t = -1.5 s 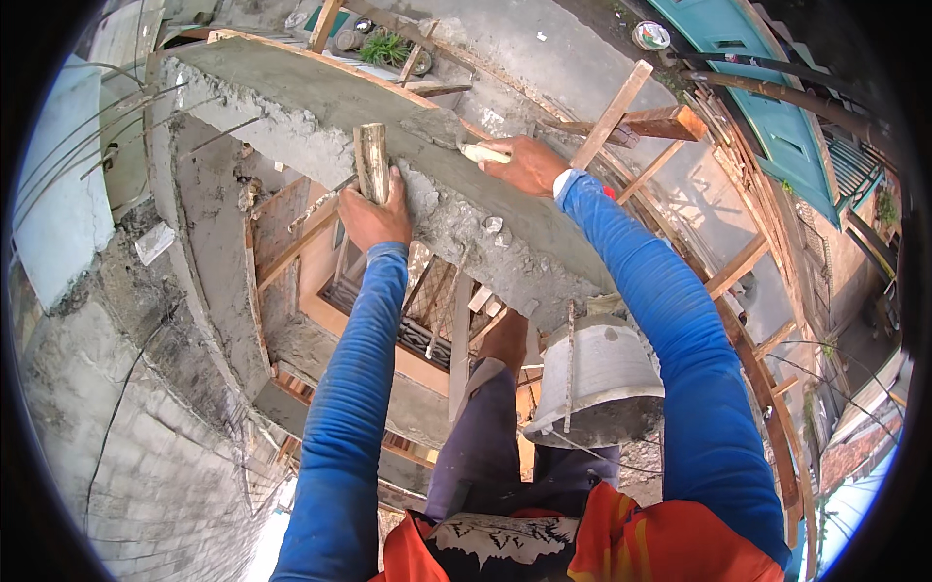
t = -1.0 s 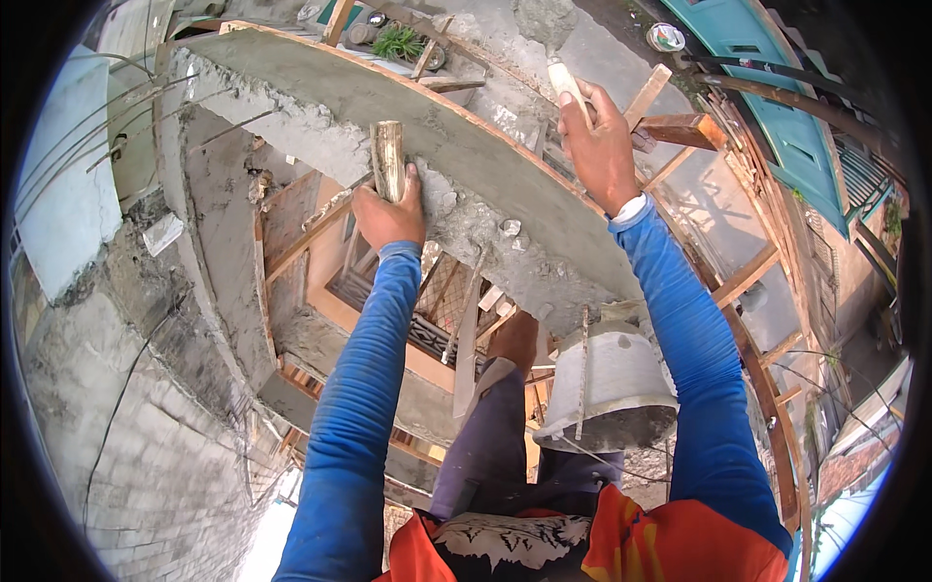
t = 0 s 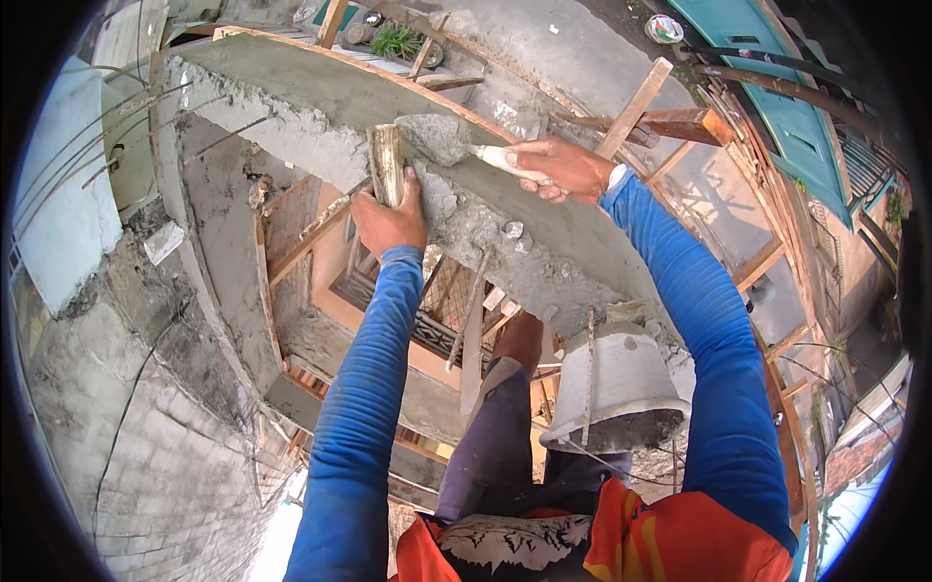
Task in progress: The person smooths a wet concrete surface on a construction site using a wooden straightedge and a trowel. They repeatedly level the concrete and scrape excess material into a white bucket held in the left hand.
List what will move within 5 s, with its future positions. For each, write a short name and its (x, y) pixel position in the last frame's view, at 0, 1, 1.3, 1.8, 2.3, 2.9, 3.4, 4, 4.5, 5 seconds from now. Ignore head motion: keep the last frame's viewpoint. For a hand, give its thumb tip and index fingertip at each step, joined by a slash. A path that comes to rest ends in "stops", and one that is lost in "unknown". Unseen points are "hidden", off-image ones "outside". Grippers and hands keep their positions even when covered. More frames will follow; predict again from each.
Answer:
trowel with pale wooden handle: (469, 148) (473, 155) (484, 162) (554, 106) (481, 136) (535, 128) (536, 153) (608, 223) (645, 481) (622, 422)
wooden straightedge float: (387, 169) (384, 170) (383, 170) (386, 168) (384, 172) (386, 169) (389, 166) (394, 159) (395, 237) (434, 383)
left hand: (412, 171)/(376, 190) (410, 172)/(376, 191) (411, 172)/(376, 191) (410, 172)/(374, 194) (412, 173)/(373, 191) (410, 171)/(371, 189) (412, 169)/(373, 188) (418, 164)/(378, 181) (429, 240)/(394, 246) (436, 387)/(438, 364)
right hand: (511, 160)/(501, 163) (501, 178)/(497, 155) (537, 175)/(520, 170) (561, 136)/(570, 113) (501, 155)/(498, 137) (575, 155)/(562, 140) (550, 195)/(550, 166) (674, 266)/(645, 245) (669, 541)/(671, 507) (639, 485)/(656, 457)

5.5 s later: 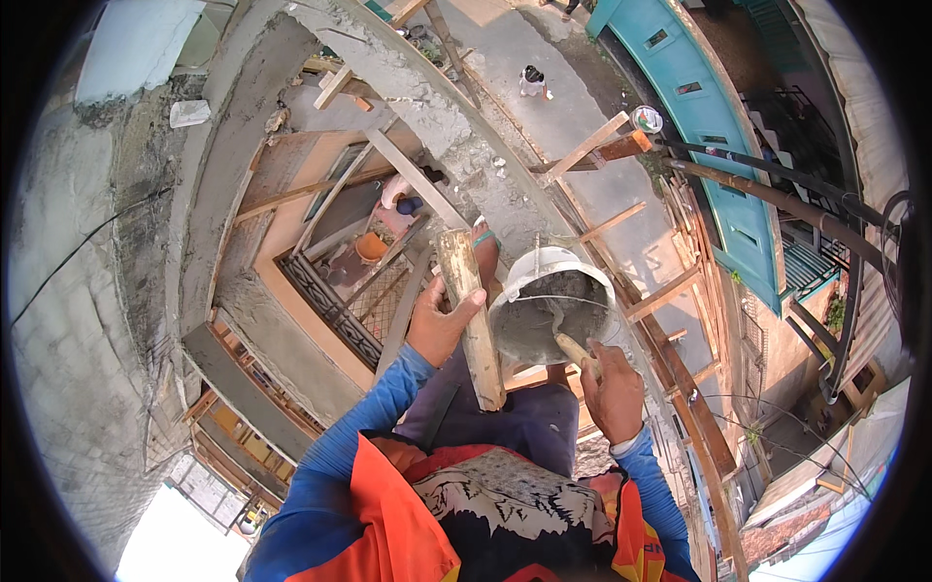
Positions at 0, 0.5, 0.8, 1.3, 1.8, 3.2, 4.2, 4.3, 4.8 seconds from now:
wooden straightedge float: (470, 317) (550, 275) (572, 227) (538, 177) (512, 168) (472, 121) (480, 122) (468, 110) (472, 123)
left hand: (480, 291)/(471, 274) (446, 230)/(460, 236) (388, 165)/(397, 174) (408, 113)/(397, 134) (405, 116)/(393, 137) (405, 118)/(392, 143) stops
right hand: (584, 368)/(591, 342) (549, 311)/(552, 290) (576, 234)/(578, 229) (535, 173)/(545, 163) (505, 157)/(514, 152) (468, 115)/(476, 107) (474, 120)/(481, 108) (469, 111)/(475, 100) (469, 125)/(471, 108)

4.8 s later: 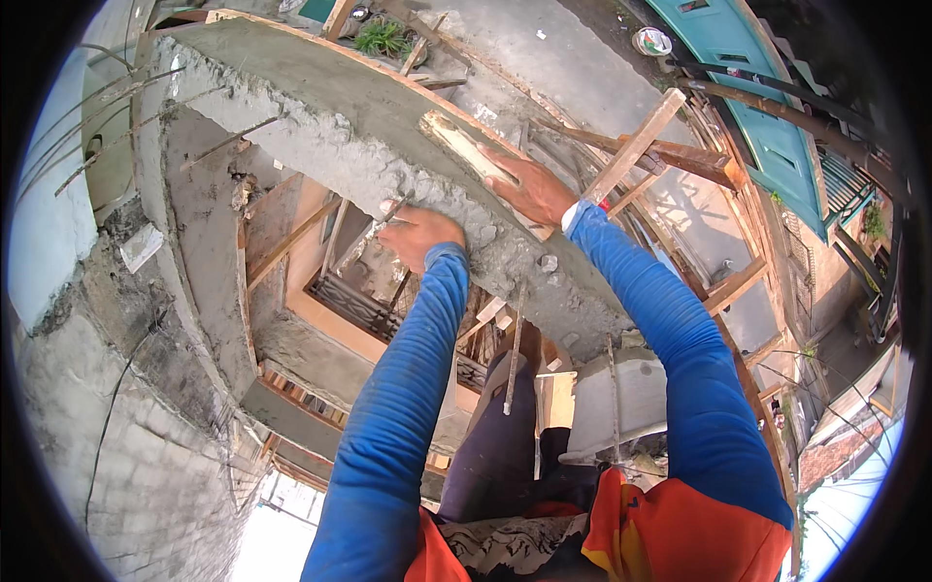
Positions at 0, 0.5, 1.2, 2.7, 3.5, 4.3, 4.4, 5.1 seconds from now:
wooden straightedge float: (486, 172) (554, 194) (456, 138) (756, 444) (598, 518) (550, 453) (539, 444) (580, 423)
left hand: (387, 203)/(377, 231) (382, 203)/(371, 228) (378, 200)/(370, 226) (483, 423)/(487, 397) (615, 514)/(608, 503) (579, 450)/(556, 431) (566, 443)/(542, 425) (604, 431)/(576, 405)
right hand: (484, 180)/(479, 145) (544, 192)/(547, 168) (454, 151)/(451, 120) (735, 466)/(757, 455) (759, 520)/(775, 516) (785, 485)/(794, 475) (785, 483)/(794, 472) (785, 473)/(791, 464)

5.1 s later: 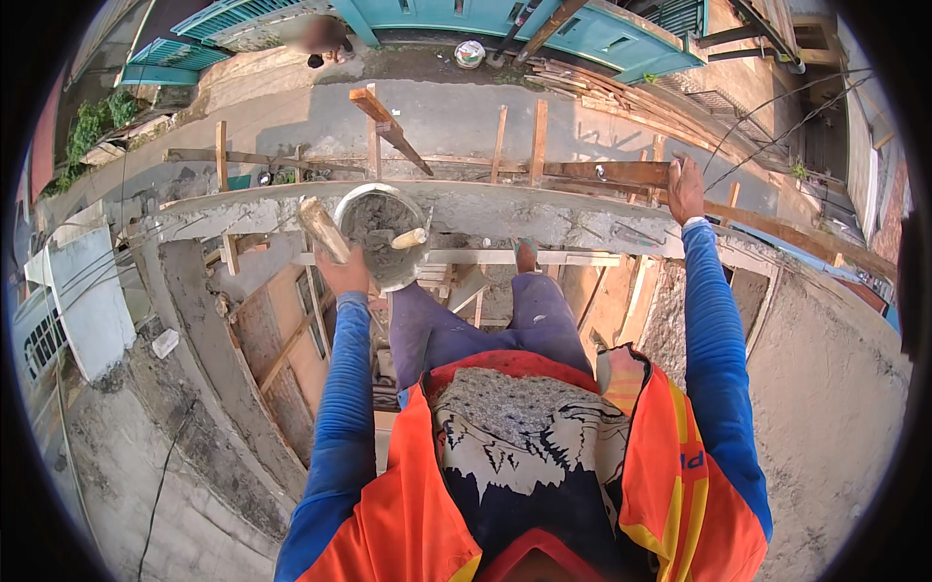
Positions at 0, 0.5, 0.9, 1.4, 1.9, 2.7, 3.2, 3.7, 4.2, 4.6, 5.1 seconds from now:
wooden straightedge float: (335, 244) (362, 231) (352, 236) (342, 242) (326, 242) (356, 251) (364, 254) (358, 249) (351, 244) (357, 246) (358, 315)
white mortar bucket: (382, 237) (382, 237) (382, 237) (382, 237) (382, 237) (382, 237) (382, 237) (382, 237) (382, 237) (375, 238) (417, 288)
left hand: (359, 243)/(329, 238) (373, 250)/(364, 232) (366, 258)/(344, 238) (365, 256)/(328, 241) (346, 250)/(314, 249) (373, 272)/(341, 261) (379, 278)/(348, 265) (373, 275)/(342, 263) (369, 266)/(330, 255) (379, 272)/(348, 261) (383, 310)/(364, 316)
right hand: (675, 164)/(680, 155) (673, 173)/(682, 162) (815, 259)/(829, 260) (831, 247)/(845, 254) (826, 239)/(836, 252) (823, 239)/(834, 249) (823, 239)/(833, 251) (823, 237)/(834, 248) stops

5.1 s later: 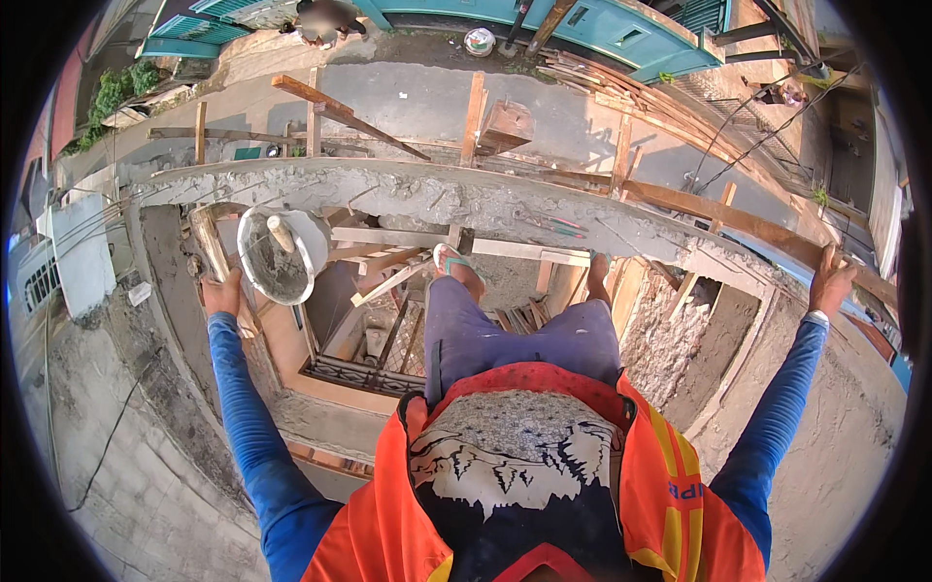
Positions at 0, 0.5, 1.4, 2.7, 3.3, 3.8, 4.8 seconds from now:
trowel with pale wooden handle: (282, 242) (282, 242) (282, 242) (282, 242) (282, 242) (282, 242) (514, 273)
wooden straightedge float: (220, 269) (305, 318) (425, 367) (439, 392) (470, 284) (465, 290) (425, 277)
white mortar bucket: (282, 253) (374, 276) (477, 296) (442, 327) (490, 252) stops
left hand: (238, 267)/(230, 272) (324, 311)/(320, 316) (447, 367)/(443, 360) (463, 388)/(454, 385) (491, 281)/(484, 276) (477, 281)/(476, 280) (441, 272)/(429, 270)
right hand: (831, 244)/(849, 262) (726, 308)/(737, 298) (556, 265)/(553, 237) (443, 259)/(430, 241) (532, 280)/(524, 266) (505, 234)/(501, 218) (509, 305)/(517, 292)

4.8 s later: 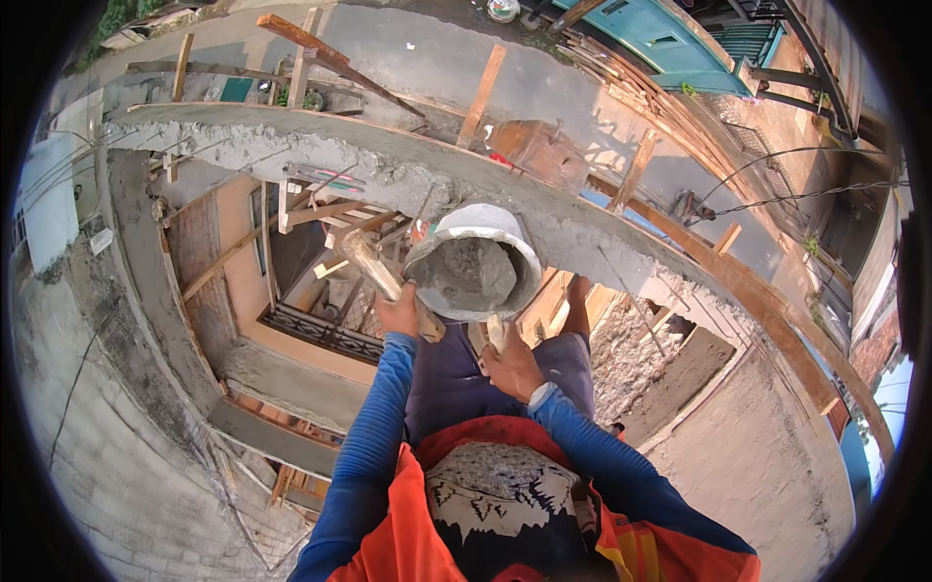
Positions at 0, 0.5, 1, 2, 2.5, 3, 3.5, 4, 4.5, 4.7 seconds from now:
trowel with pale wooden handle: (494, 303) (506, 292) (506, 287) (507, 299) (477, 297) (500, 300) (500, 295) (514, 315) (519, 331) (555, 330)
wooden straightedge float: (390, 284) (386, 275) (391, 274) (384, 278) (384, 270) (356, 254) (340, 212) (366, 189) (370, 172) (371, 166)
left hand: (409, 282)/(396, 274) (410, 267)/(392, 269) (409, 268)/(393, 265) (401, 268)/(394, 267) (404, 265)/(396, 264) (378, 252)/(375, 250) (370, 225)/(355, 216) (388, 207)/(352, 198) (391, 188)/(370, 182) (391, 181)/(366, 175)
right hand: (482, 337)/(492, 320) (505, 321)/(513, 294) (500, 315)/(509, 294) (505, 325)/(516, 313) (480, 317)/(489, 307) (509, 325)/(523, 307) (511, 324)/(526, 307) (519, 343)/(531, 326) (536, 360)/(547, 337) (571, 364)/(579, 339)

